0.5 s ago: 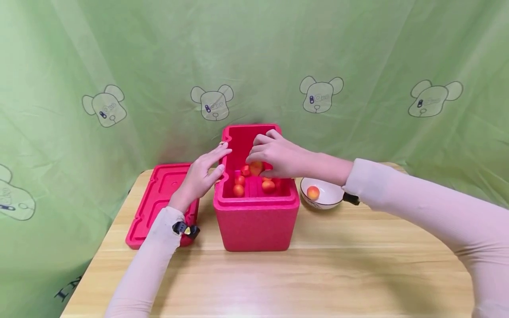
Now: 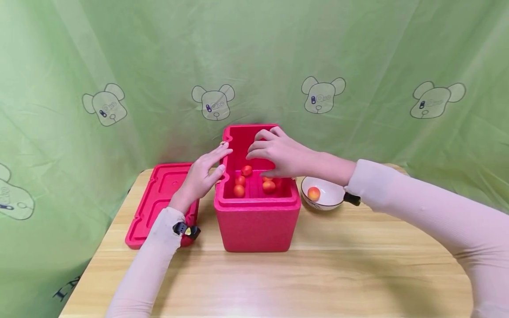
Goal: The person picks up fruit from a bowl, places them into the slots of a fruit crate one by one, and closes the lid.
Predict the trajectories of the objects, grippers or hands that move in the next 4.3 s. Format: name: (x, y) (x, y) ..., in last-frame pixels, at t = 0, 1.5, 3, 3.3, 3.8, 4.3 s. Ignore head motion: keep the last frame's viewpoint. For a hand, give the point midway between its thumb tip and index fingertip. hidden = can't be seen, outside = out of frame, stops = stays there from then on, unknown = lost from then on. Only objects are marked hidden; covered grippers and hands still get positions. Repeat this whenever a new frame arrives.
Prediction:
small orange-red fruit: (314, 193) (314, 193) (314, 191) (316, 179) (320, 152) (299, 130)
right hand: (268, 167) (327, 184) (325, 192) (326, 180) (330, 153) (310, 132)

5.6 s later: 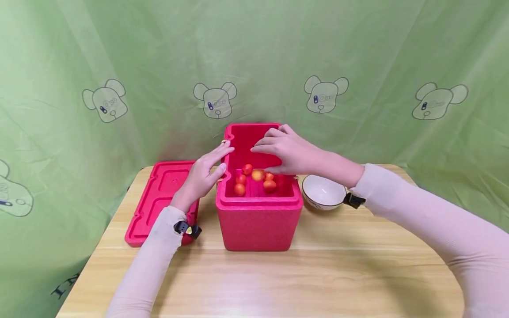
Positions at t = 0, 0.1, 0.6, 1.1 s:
small orange-red fruit: (257, 175) (256, 191) stops

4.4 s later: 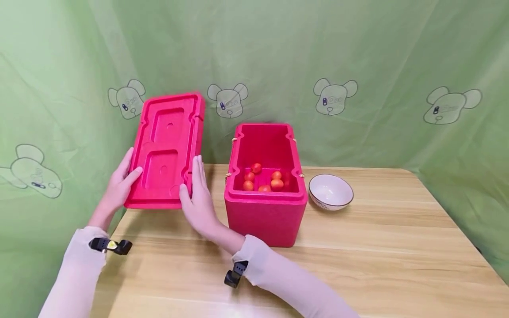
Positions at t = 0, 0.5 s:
red foam crate lid: (166, 150) (194, 105)
left hand: (152, 156) (173, 124)
right hand: (202, 170) (240, 133)

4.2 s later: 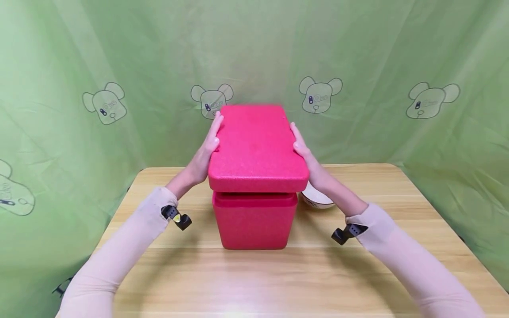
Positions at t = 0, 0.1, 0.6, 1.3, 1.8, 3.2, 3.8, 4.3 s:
red foam crate lid: (256, 147) (256, 149) (256, 155) stops
left hand: (234, 127) (234, 130) (237, 138) (236, 142) (234, 141) (236, 147) (233, 153) (238, 133)
right hand: (304, 132) (303, 135) (302, 143) (300, 145) (296, 144) (298, 153) (296, 157) (291, 133)

